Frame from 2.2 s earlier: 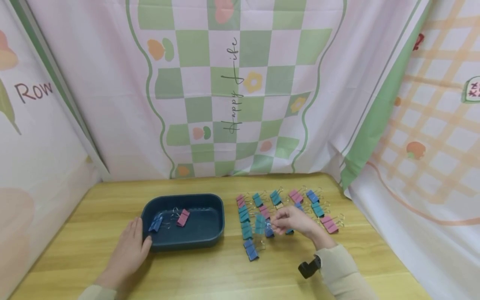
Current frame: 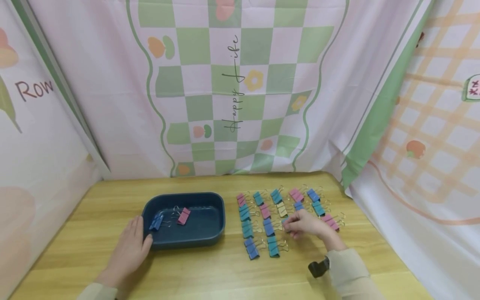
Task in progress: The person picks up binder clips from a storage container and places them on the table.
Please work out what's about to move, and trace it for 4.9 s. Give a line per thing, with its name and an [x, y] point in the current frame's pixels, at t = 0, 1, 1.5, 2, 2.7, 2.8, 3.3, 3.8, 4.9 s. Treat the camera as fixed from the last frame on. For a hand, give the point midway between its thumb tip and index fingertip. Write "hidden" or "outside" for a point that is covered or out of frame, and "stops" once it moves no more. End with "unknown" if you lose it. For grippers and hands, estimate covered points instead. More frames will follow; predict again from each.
pink binder clip: [184, 216] [184, 216] [184, 216] [184, 216] [184, 216] [184, 216] [182, 218] [182, 229] [205, 221]
right hand: [294, 226] [252, 187] [227, 187] [205, 195] [189, 208] [189, 209] [186, 213] [188, 220] [210, 211]

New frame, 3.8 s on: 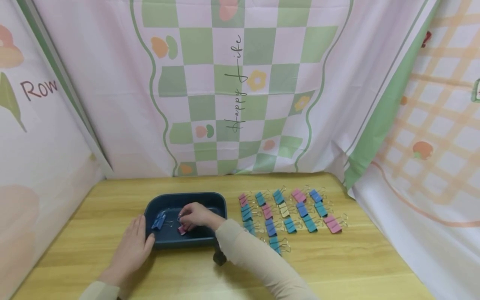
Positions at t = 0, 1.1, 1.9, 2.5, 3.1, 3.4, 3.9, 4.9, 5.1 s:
pink binder clip: [184, 228] [207, 221] [224, 211] [240, 209] [254, 210] [266, 213] [287, 226] [295, 243] [295, 243]
right hand: [190, 219] [212, 211] [231, 196] [249, 195] [269, 198] [282, 202] [303, 216] [312, 233] [312, 231]

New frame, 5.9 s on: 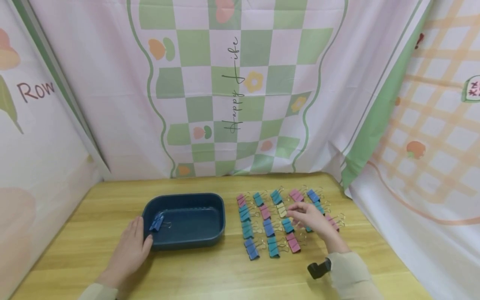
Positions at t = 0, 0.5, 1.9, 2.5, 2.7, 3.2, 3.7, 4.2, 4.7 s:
blue binder clip: [157, 222] [157, 222] [157, 222] [157, 222] [157, 222] [157, 223] [168, 228] [178, 219] [196, 208]
right hand: [297, 211] [265, 206] [186, 207] [171, 218] [169, 219] [170, 221] [180, 221] [194, 212] [214, 200]

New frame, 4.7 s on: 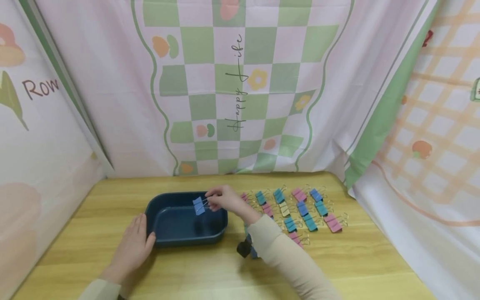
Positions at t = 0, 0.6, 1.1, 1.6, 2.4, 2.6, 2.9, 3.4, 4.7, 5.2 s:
blue binder clip: [199, 206] [226, 200] [246, 200] [258, 200] [272, 200] [278, 201] [284, 201] [300, 208] [316, 239] [316, 240]
right hand: [217, 198] [245, 193] [268, 193] [278, 194] [293, 195] [298, 195] [304, 195] [322, 203] [333, 231] [331, 231]

